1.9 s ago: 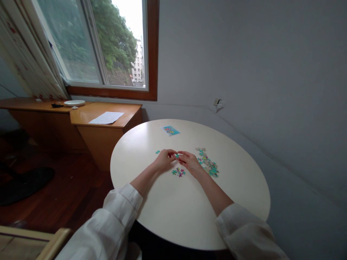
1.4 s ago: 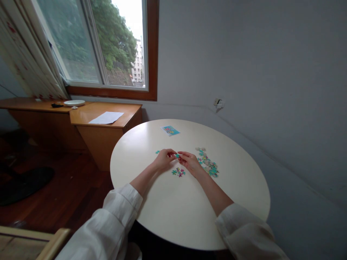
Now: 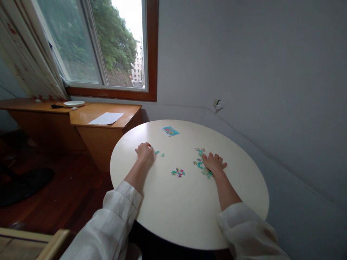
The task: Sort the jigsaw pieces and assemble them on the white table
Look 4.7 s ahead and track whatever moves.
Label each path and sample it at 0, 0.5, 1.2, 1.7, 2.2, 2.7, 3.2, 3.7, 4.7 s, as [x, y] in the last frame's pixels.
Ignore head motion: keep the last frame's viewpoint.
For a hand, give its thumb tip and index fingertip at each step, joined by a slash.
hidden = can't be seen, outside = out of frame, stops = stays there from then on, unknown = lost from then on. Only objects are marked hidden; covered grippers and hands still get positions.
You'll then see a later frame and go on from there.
handful of jigsaw pieces: [207, 170] [206, 168] [206, 168] [206, 168] [207, 166] [208, 165] [208, 162] [208, 161] [201, 153]
left hand: [151, 148]/[151, 147] [150, 150]/[150, 149] [150, 150]/[148, 148] [150, 147]/[150, 146] [151, 146]/[151, 145] [150, 146]/[151, 145] [151, 146]/[152, 145] [151, 145]/[153, 145] [158, 146]/[161, 145]
right hand: [204, 154]/[209, 154] [198, 155]/[203, 153] [197, 155]/[202, 153] [199, 155]/[201, 156] [197, 156]/[200, 155] [200, 161]/[210, 156] [199, 157]/[205, 157] [208, 156]/[207, 156] [199, 147]/[199, 144]

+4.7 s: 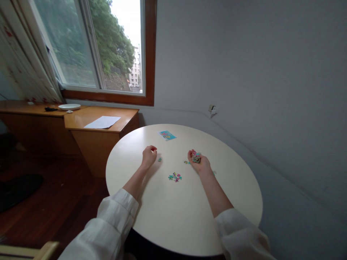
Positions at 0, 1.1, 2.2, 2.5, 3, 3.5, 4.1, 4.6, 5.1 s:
handful of jigsaw pieces: [197, 157] [188, 165] [189, 163] [189, 164] [188, 163] [188, 164] [187, 164] hidden hidden
pink jigsaw piece: hidden [168, 155] [172, 164] [170, 170] [170, 171] [171, 171] hidden hidden hidden
left hand: [154, 150]/[157, 149] [169, 153]/[169, 154] [171, 161]/[169, 164] [168, 168]/[167, 171] [170, 170]/[165, 170] [170, 171]/[168, 170] [181, 165]/[182, 163] [182, 168]/[185, 167] [181, 161]/[179, 161]
right hand: [195, 152]/[195, 148] [180, 158]/[176, 156] [182, 157]/[180, 155] stops

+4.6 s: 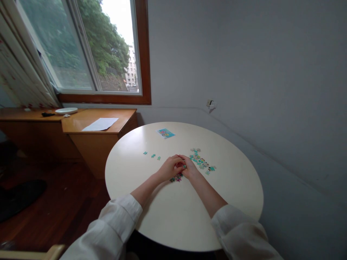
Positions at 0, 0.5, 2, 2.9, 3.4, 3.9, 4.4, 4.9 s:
multicolored jigsaw piece: hidden [177, 159] [176, 170] hidden hidden hidden hidden hidden
multicolored jigsaw piece: hidden hidden hidden hidden hidden [173, 157] [174, 168] [174, 170]
left hand: [183, 168]/[185, 167] [181, 161]/[179, 161] [176, 168]/[175, 169] [179, 165]/[179, 166] [181, 167]/[182, 165] [175, 156]/[174, 157] [172, 167]/[175, 167] [173, 168]/[174, 169]

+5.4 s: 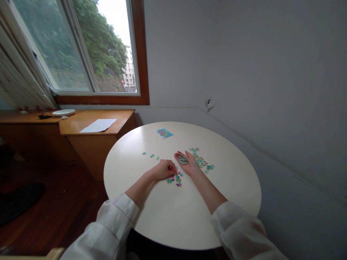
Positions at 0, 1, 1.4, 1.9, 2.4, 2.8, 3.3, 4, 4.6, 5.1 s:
teal jigsaw piece: hidden [174, 159] [170, 157] [171, 157] [173, 169] [173, 169] [173, 170] [175, 172] stops
left hand: [174, 173]/[176, 173] [174, 158]/[175, 159] [170, 153]/[170, 154] [171, 156]/[171, 154] [172, 166]/[174, 167] [172, 167]/[173, 167] [172, 167]/[172, 167] [173, 163]/[174, 166] [176, 164]/[178, 164] [173, 163]/[176, 164]
right hand: [185, 152]/[179, 151] [180, 152]/[173, 152] [183, 152]/[177, 151] [185, 152]/[179, 151] [185, 152]/[179, 151] [185, 152]/[179, 151] [185, 152]/[179, 151] [183, 152]/[177, 151] [180, 151]/[172, 151] [178, 151]/[170, 152]

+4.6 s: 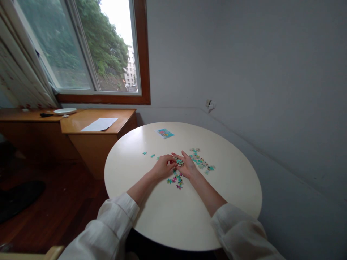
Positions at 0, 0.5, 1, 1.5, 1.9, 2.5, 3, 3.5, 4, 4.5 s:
teal jigsaw piece: hidden hidden [165, 154] [168, 154] [166, 152] [150, 153] [149, 158] stops
left hand: [176, 164]/[178, 164] [174, 163]/[177, 164] [167, 150]/[166, 156] [168, 151]/[167, 152] [164, 151]/[164, 151] [147, 153]/[149, 152] [147, 157]/[148, 157] [147, 156]/[148, 156] [161, 156]/[163, 156] [165, 154]/[165, 157]
right hand: [181, 151]/[172, 151] [179, 152]/[170, 152] [181, 152]/[174, 152] [182, 152]/[175, 152] [183, 152]/[175, 152] [183, 153]/[175, 153] [183, 152]/[175, 153] [183, 153]/[175, 153] [176, 157]/[175, 153] [174, 157]/[173, 156]

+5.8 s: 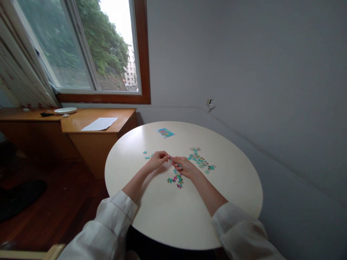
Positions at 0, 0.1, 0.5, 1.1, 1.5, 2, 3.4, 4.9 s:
green patterned jigsaw piece: [170, 157] [170, 157] [169, 167] [168, 171] stops
pale jigsaw piece: hidden hidden hidden hidden hidden [172, 156] [170, 157] [167, 164]
left hand: [171, 156]/[169, 160] [170, 155]/[167, 159] [170, 165]/[163, 167] [168, 171]/[162, 170] [171, 173]/[163, 171] [169, 158]/[170, 156] [170, 156]/[168, 161] [167, 162]/[164, 166]

